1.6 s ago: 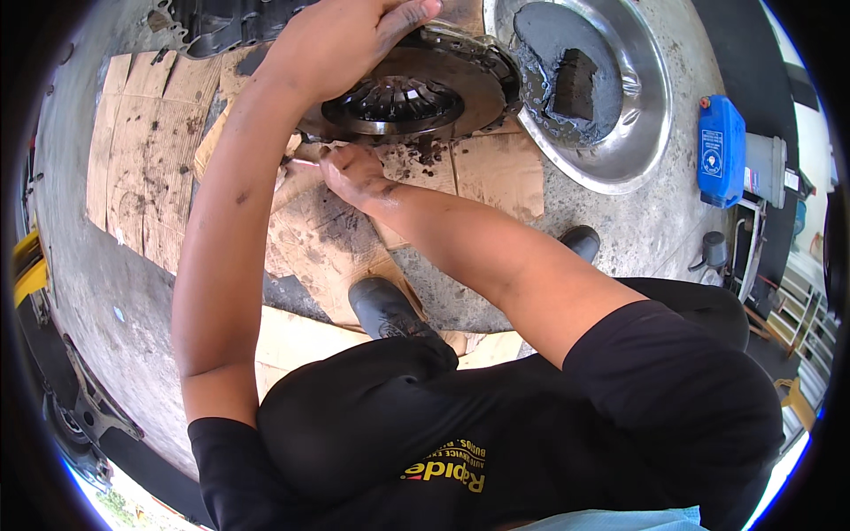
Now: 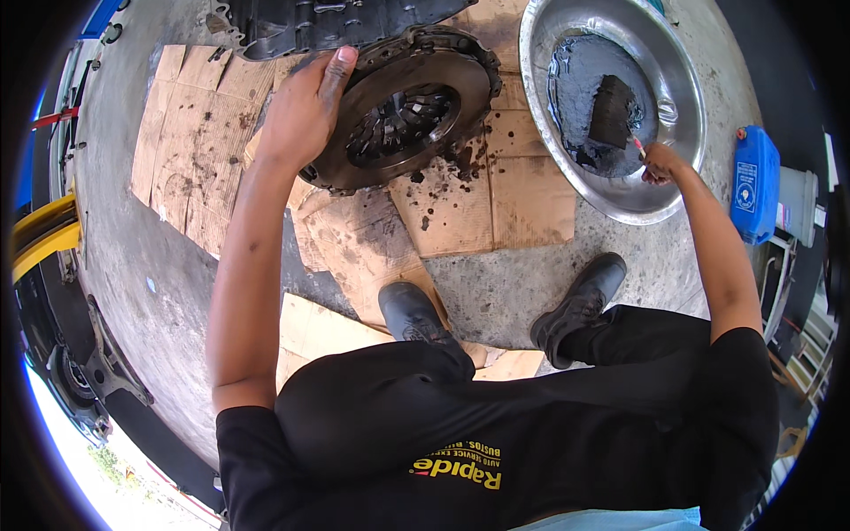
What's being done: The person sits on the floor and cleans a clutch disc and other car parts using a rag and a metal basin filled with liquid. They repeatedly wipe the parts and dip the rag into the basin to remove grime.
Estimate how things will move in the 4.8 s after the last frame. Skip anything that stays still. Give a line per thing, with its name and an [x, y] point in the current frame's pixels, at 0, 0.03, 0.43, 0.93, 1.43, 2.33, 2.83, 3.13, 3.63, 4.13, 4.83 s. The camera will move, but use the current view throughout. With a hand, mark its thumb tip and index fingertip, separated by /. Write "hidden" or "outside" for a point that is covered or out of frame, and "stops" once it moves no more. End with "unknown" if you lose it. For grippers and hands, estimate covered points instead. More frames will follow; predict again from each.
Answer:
round metal clutch pressure plate: [401, 114] [401, 113] [437, 113] [452, 99] [412, 136] [414, 142] [414, 133] [415, 136] [424, 130] [418, 126] [409, 121]
pink and white toothbrush: [637, 145] [643, 148] [582, 118] [450, 133] [450, 129] [443, 140] [438, 134] [438, 151] [465, 124] [444, 116] [382, 134]
left hand: [353, 49]/[340, 68] [357, 49]/[342, 68] [433, 53]/[399, 58] [452, 62]/[406, 68] [446, 48]/[409, 69] [399, 48]/[366, 71] [385, 48]/[358, 76] [392, 56]/[361, 85] [390, 51]/[363, 69] [372, 54]/[342, 75] [346, 56]/[327, 76]
right hand: [648, 160]/[645, 165] [653, 161]/[649, 166] [619, 114]/[622, 122] [469, 111]/[473, 124] [479, 106]/[487, 107] [442, 149]/[433, 154] [426, 145]/[417, 158] [438, 148]/[438, 156] [462, 127]/[459, 142] [431, 125]/[429, 131] [372, 136]/[366, 158]

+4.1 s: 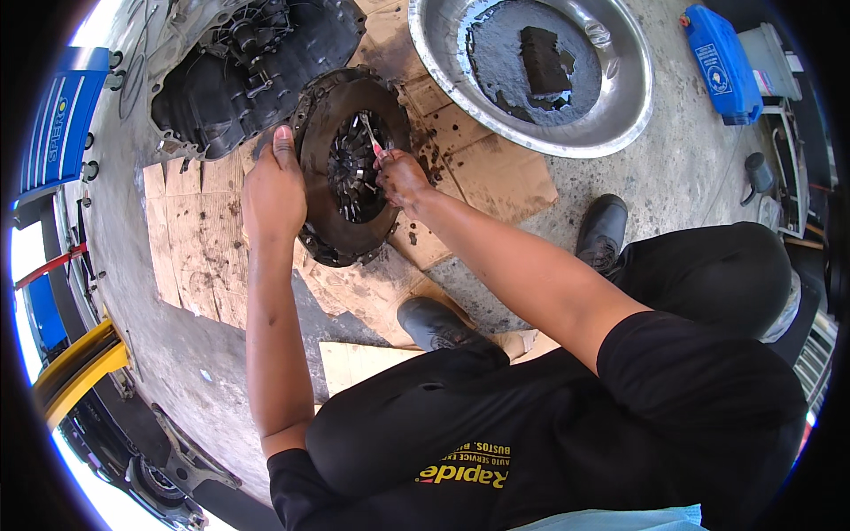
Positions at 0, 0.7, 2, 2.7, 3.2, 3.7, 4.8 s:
round metal clutch pressure plate: [351, 166] [344, 165] [350, 178] [373, 155] [358, 169] [343, 199] [351, 178]
pink and white toothbrush: [376, 146] [327, 186] hidden [363, 182] [383, 176] [362, 179] [379, 151]
left hand: [283, 130]/[277, 152] [266, 140]/[268, 157] [284, 178]/[285, 171] [331, 123]/[323, 134] [322, 126]/[318, 138] [335, 120]/[322, 137] [308, 131]/[310, 132]
right hand: [377, 157]/[377, 163] [326, 189]/[330, 208] [377, 143]/[384, 146] [374, 180]/[377, 177] [392, 177]/[390, 173] [368, 176]/[370, 168] [394, 142]/[399, 145]

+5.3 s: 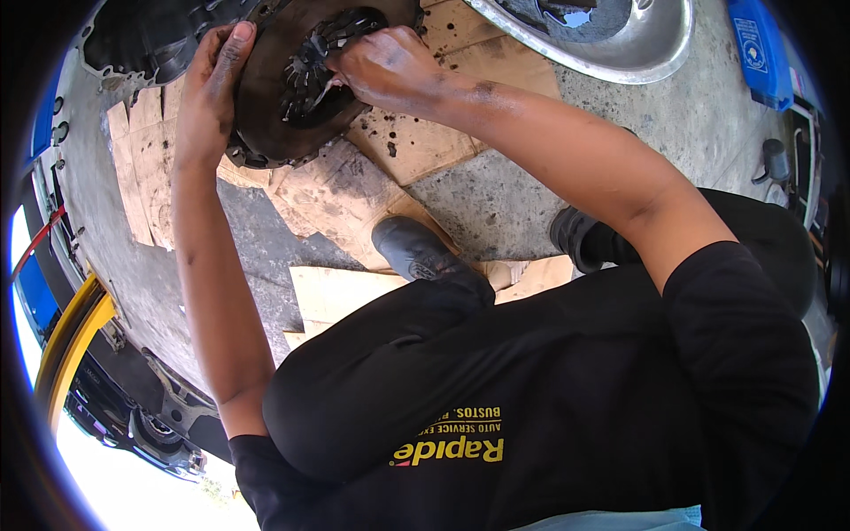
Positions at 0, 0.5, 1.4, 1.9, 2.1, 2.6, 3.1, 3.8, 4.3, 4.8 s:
round metal clutch pressure plate: [312, 73] [302, 67] [319, 55] [314, 74] [313, 77] [315, 67] [324, 60] [331, 46] [352, 31] [324, 51]
pink and white toothbrush: [331, 82] [303, 75] [366, 46] [311, 118] [344, 48] [301, 1] outside outside [460, 78] [478, 108]
left hand: [245, 24]/[255, 31] [237, 14]/[253, 22] [228, 21]/[245, 33] [196, 80]/[229, 67] [196, 79]/[231, 69] [201, 38]/[254, 17] [220, 26]/[265, 13] [284, 4]/outside [353, 32]/outside [278, 67]/[248, 8]
right hand: [344, 75]/[347, 70] [319, 69]/[310, 59] [370, 48]/[365, 68] [314, 120]/[323, 138] [354, 57]/[366, 67] outside outside outside [474, 66]/[460, 73] [475, 58]/[482, 60]

